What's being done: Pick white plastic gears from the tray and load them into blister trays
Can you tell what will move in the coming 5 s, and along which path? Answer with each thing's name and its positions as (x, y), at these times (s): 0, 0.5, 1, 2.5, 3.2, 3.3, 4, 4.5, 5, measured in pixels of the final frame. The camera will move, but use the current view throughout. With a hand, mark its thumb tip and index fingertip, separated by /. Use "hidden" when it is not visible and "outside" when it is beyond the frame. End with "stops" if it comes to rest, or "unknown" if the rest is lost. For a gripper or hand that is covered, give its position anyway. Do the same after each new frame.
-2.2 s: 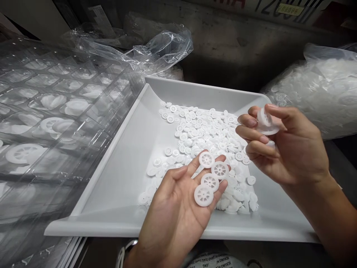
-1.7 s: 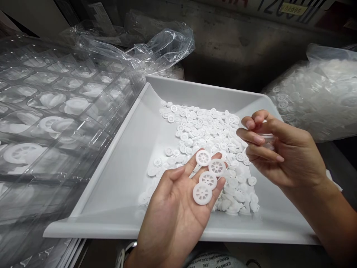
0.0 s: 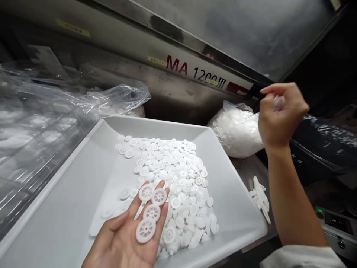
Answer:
white plastic gear: (146, 192) (148, 193) (148, 195) (147, 219) (144, 218) (143, 218) (138, 221) (138, 218) (139, 217)
white plastic gear: (159, 197) (161, 197) (161, 201) (158, 196) (154, 195) (154, 195) (148, 197) stops
white plastic gear: (152, 213) (153, 214) (152, 219) (165, 218) (165, 204) (165, 206) (161, 207) (162, 203) (161, 202)
white plastic gear: (146, 230) (147, 231) (146, 237) (160, 238) (154, 235) (155, 231) (153, 225) stops
left hand: (136, 208)/(143, 192) (136, 210)/(145, 188) (136, 209)/(148, 183) (151, 208)/(156, 183) (147, 211)/(153, 184) (145, 211)/(153, 183) (143, 207)/(154, 178) (143, 210)/(150, 179) (139, 206)/(149, 180)
right hand: (264, 96)/(260, 94) (254, 121)/(244, 117) (166, 216)/(159, 199) (166, 219)/(167, 215) (162, 240)/(158, 238) (167, 233)/(160, 235) (171, 226)/(162, 231) (168, 233)/(166, 236) (169, 235)/(173, 237)

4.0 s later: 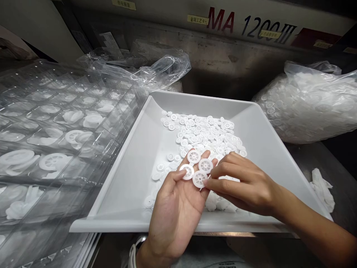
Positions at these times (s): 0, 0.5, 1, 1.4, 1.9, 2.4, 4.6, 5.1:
white plastic gear: (200, 179) (199, 179) (197, 180) (196, 179) (196, 179) (196, 179) hidden (192, 180)
left hand: (191, 163)/(198, 142) (190, 165)/(193, 144) (187, 162)/(191, 145) (185, 164)/(193, 144) (188, 166)/(194, 148) (184, 165)/(190, 145) unknown
right hand: (215, 184)/(207, 185) (213, 188)/(211, 189) (214, 189)/(217, 192) (209, 195)/(207, 186) (214, 204)/(223, 207) (211, 182)/(211, 179) unknown

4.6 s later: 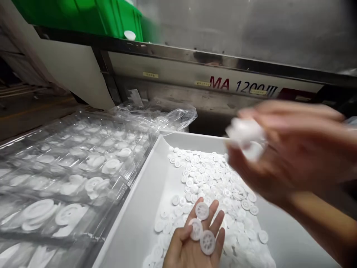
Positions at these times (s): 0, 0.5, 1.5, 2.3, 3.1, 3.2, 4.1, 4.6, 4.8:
white plastic gear: hidden (192, 226) (199, 228) (202, 230) (205, 231) (204, 231) (200, 231) stops
white plastic gear: hidden (198, 208) (206, 211) (209, 211) (211, 212) (210, 212) stops
white plastic gear: hidden (204, 238) (211, 241) (215, 244) (218, 244) (217, 245) (213, 246) stops
white plastic gear: hidden hidden (223, 217) (223, 219) (224, 222) (224, 223) (221, 224) (221, 226) (222, 227)

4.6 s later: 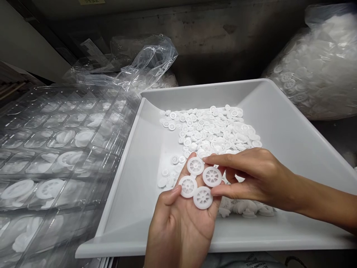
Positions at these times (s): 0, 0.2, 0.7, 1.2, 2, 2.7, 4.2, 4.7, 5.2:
white plastic gear: (187, 186) (188, 187) (190, 185) (180, 191) (251, 262) (258, 264) hidden hidden hidden
white plastic gear: (195, 166) (195, 166) (198, 167) (182, 168) (242, 222) (248, 225) hidden hidden hidden
white plastic gear: (203, 197) (203, 198) (204, 197) (197, 195) (218, 240) (227, 242) hidden hidden hidden
white plastic gear: (212, 176) (212, 177) (213, 178) (200, 173) (216, 206) (225, 210) hidden hidden hidden
left hand: (182, 179)/(190, 151) (185, 180)/(193, 152) (187, 177)/(193, 151) (179, 190)/(181, 153) (218, 261)/(175, 219) (144, 250)/outside (174, 170)/(188, 165) outside/(7, 107) (70, 109)/(67, 106)
right hand: (214, 194)/(206, 166) (215, 194)/(208, 167) (217, 189)/(207, 162) (268, 148)/(232, 121) (290, 201)/(234, 159) (292, 211)/(237, 163) (171, 214)/(154, 193) (255, 187)/(240, 174) unknown

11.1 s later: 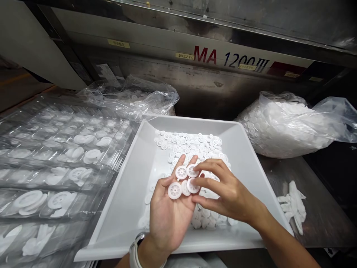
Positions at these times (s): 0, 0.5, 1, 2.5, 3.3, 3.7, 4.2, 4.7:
white plastic gear: (193, 185) (193, 185) (193, 184) (196, 185) (194, 187) (198, 178) (198, 174) (200, 169)
white plastic gear: (186, 188) (186, 189) (186, 188) (190, 190) (187, 188) (189, 189) (191, 189) (193, 190)
left hand: (177, 174)/(184, 156) (187, 179)/(182, 156) (188, 178)/(180, 156) (192, 182)/(185, 158) (193, 182)/(182, 156) (194, 184)/(185, 157) (194, 181)/(186, 159) (193, 180)/(189, 158)
right hand: (196, 199)/(196, 186) (199, 194)/(196, 187) (200, 191)/(198, 167) (199, 182)/(193, 169) (199, 200)/(195, 183) (198, 190)/(195, 174) (199, 185)/(196, 169) (202, 179)/(197, 163)

